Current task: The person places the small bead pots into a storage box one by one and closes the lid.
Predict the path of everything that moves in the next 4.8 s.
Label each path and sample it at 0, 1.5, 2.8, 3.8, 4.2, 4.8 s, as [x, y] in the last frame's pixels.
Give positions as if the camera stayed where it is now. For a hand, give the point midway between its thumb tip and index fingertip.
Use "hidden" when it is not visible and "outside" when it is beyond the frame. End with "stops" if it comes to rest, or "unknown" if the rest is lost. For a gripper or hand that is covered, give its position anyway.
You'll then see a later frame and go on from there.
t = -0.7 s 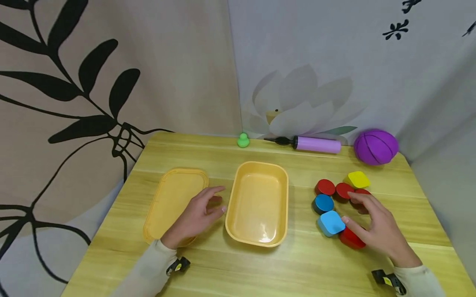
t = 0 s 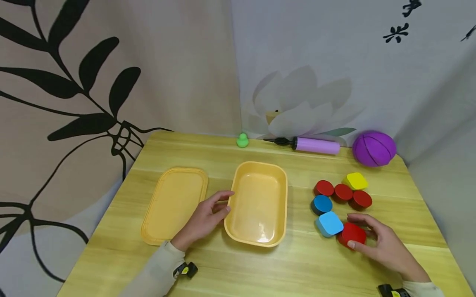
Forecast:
red square pot: [353, 235] [332, 201] [256, 209] [242, 225] stops
right hand: [341, 227] [325, 200] [248, 208] [233, 225] [237, 220] [274, 204]

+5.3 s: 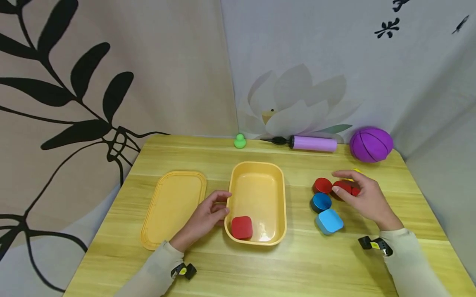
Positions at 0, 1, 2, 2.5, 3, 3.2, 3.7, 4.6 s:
yellow square pot: [357, 172] [354, 177] [358, 171] [336, 173] [303, 182] [291, 187] [270, 209] [261, 227]
right hand: [328, 182] [347, 173] [351, 167] [330, 169] [296, 178] [284, 185] [262, 209] [253, 228]

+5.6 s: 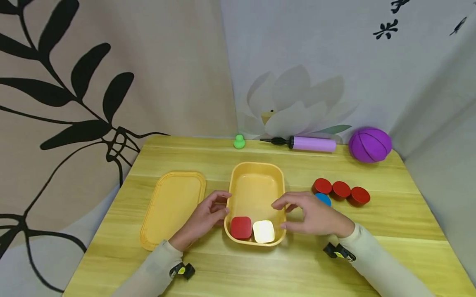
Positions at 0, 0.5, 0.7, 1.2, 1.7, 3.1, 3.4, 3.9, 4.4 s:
light blue square pot: [327, 220] [327, 220] [327, 220] [329, 222] [327, 222] [274, 194] [260, 196] [245, 202] [239, 206]
right hand: [272, 217] [308, 208] [322, 209] [324, 221] [321, 224] [269, 193] [257, 195] [242, 202] [239, 205]

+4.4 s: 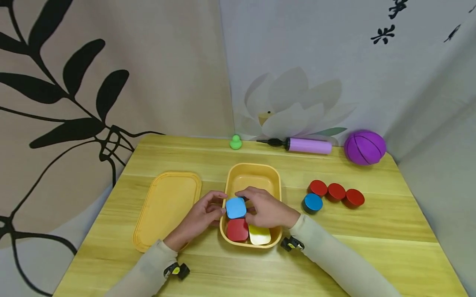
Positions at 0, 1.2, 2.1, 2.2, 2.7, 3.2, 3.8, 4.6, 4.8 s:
blue round pot: [312, 203] [312, 203] [312, 203] [312, 203] [313, 203] [312, 204] [314, 197] [292, 187] [284, 188]
right hand: [236, 206] [244, 199] [303, 192] [308, 193] [311, 201] [307, 202] [307, 196] [288, 186] [278, 187]

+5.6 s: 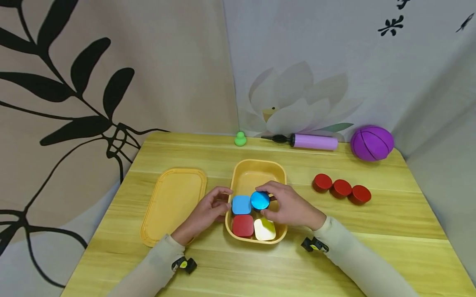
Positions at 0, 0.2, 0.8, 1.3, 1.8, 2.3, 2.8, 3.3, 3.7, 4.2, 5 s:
red round pot: [360, 195] [360, 195] [360, 195] [360, 195] [360, 195] [360, 195] [360, 195] [361, 195] [363, 195] [360, 185] [295, 170]
right hand: [255, 201] [255, 203] [253, 207] [260, 195] [295, 182] [337, 178] [357, 183] [352, 191] [355, 191] [352, 182] [288, 169]

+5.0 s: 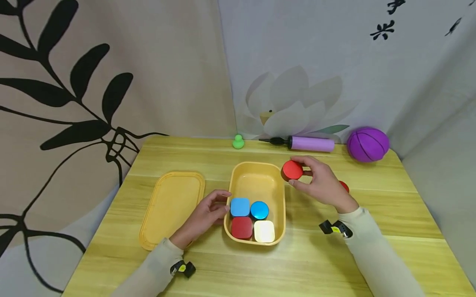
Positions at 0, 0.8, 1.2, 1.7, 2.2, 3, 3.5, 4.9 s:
red round pot: [292, 171] [247, 185] [244, 188] stops
right hand: [286, 170] [240, 185] [238, 188] [237, 189] [243, 184] [289, 175] [333, 176] [338, 181]

